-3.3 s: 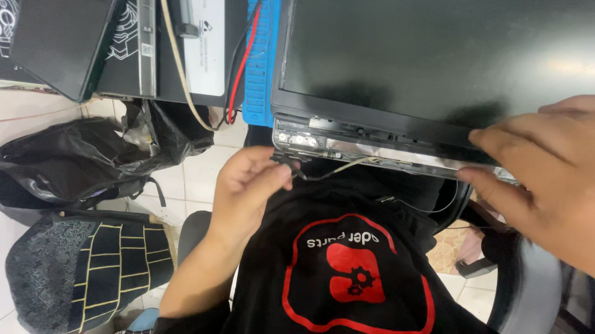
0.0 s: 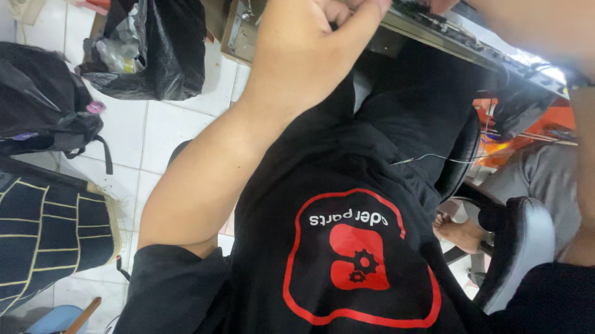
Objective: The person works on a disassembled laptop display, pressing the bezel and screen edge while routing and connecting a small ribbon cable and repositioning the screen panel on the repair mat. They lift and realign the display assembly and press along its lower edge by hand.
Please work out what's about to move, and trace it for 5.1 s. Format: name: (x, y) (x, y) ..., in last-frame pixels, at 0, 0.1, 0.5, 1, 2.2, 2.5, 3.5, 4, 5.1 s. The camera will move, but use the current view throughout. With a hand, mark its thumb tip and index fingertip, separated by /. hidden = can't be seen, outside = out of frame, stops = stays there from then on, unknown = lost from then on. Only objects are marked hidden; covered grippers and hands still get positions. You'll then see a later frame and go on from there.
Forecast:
display cable with flat connector: hidden hidden hidden hidden hidden hidden (450, 51) (399, 69) (412, 45)
left hand: (385, 0)/(367, 27) outside/(364, 22) (388, 3)/outside (393, 7)/outside (385, 14)/outside (382, 18)/outside (429, 76)/(461, 28) (392, 105)/(410, 41) (385, 65)/outside

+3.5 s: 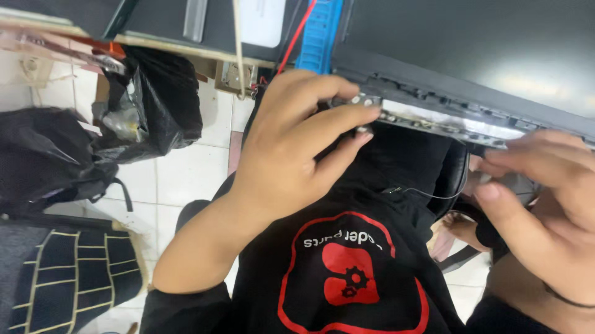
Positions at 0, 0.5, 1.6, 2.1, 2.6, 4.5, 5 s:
black plastic screen bezel: (465, 98) (465, 98) (465, 98) (465, 98) (465, 98) (465, 98) (423, 93)
display cable with flat connector: (364, 130) (331, 145) (328, 142) (326, 149) (325, 135) stops
left hand: (361, 138)/(369, 114) (338, 161)/(337, 122) (325, 136)/(360, 93) (320, 141)/(363, 106) (330, 138)/(350, 90) (282, 91)/(262, 36) (303, 91)/(297, 53)
right hand: (472, 185)/(501, 160) (483, 296)/(466, 245) (378, 182)/(388, 153) (373, 179)/(388, 151) (415, 181)/(431, 162) unknown

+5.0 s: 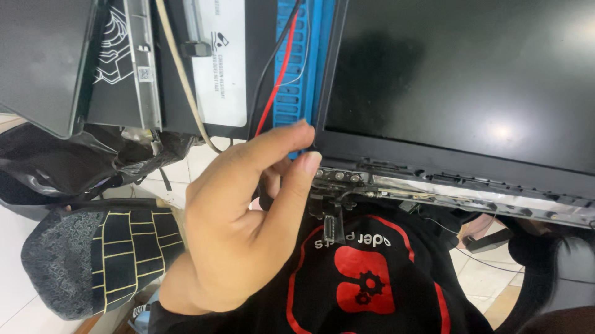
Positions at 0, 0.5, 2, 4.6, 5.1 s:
black plastic screen bezel: (456, 164) (454, 174) (423, 179) (453, 176) (457, 179)
left hand: (311, 157)/(299, 124) (252, 166)/(229, 149) (183, 152)/(165, 148) (283, 165)/(269, 146) (289, 188)/(285, 155)

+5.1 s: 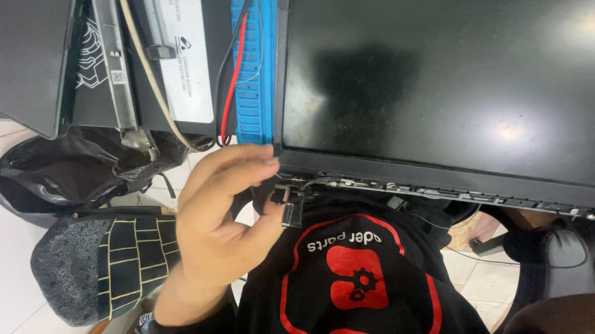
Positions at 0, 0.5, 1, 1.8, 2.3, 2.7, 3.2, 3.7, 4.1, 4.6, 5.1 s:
black plastic screen bezel: (437, 176) (439, 177) (423, 169) (440, 161) stops
laptop display panel assembly: (437, 85) (437, 85) (445, 97) (441, 104) (443, 107) (442, 106) (443, 104) (443, 103) (449, 103) (455, 107) (465, 107)
left hand: (278, 194)/(271, 161) (316, 194)/(297, 152) (329, 221)/(327, 198) (334, 199)/(339, 182) (339, 198)/(329, 194) (340, 197)/(338, 187) (353, 204)/(345, 192) (357, 205)/(352, 193) (369, 201)/(365, 189) (387, 197)/(387, 189) (378, 185)/(389, 176)

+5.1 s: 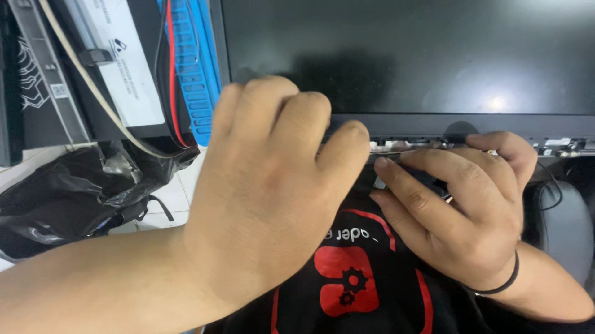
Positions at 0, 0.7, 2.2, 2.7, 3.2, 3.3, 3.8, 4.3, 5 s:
laptop display panel assembly: (414, 60) (398, 59) (402, 49) (395, 48) (389, 48) (387, 48) (381, 44) (379, 38) (379, 37)
left hand: (339, 153)/(346, 141) (330, 139)/(344, 97) (347, 194)/(351, 174) (329, 183)/(341, 165) (326, 185)/(338, 163) (322, 188)/(335, 163) (318, 196)/(326, 165) (303, 250)/(259, 206) (304, 243)/(265, 186)
right hand: (378, 188)/(385, 166) (360, 181)/(362, 161) (375, 164)/(366, 161) (367, 166)/(354, 162) (338, 168)/(339, 158) (336, 168)/(334, 158) (339, 174)/(328, 154) (319, 172)/(319, 155) (335, 173)/(330, 165)

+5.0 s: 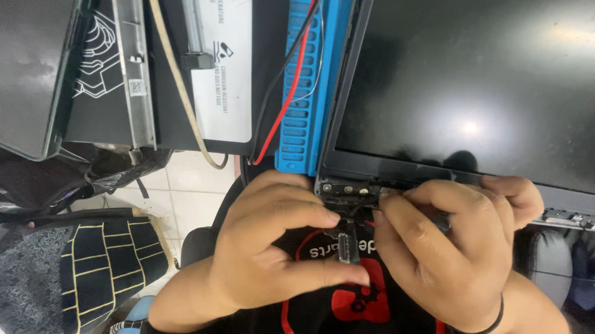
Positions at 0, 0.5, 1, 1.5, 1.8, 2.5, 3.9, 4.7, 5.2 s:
display cable with flat connector: (348, 247) (357, 251) (357, 253) (340, 257) (314, 258) (307, 250) (328, 250) (334, 245) (324, 242)
laptop display panel assembly: (470, 89) (466, 87) (468, 88) (475, 99) (476, 109) stops
left hand: (354, 278)/(328, 217) (360, 259)/(347, 252) (352, 254)/(344, 254) (323, 261)/(319, 250) (360, 269)/(341, 238) (365, 254)/(357, 218) (386, 258)/(387, 215) (395, 247)/(406, 209) (391, 223)/(398, 215)
right hand: (384, 206)/(389, 202) (376, 208)/(394, 208) (377, 209)/(394, 203) (442, 229)/(467, 217) (469, 232)/(488, 221) (438, 228)/(459, 213) (413, 218)/(429, 213) (417, 218)/(429, 211) (412, 216)/(430, 209)

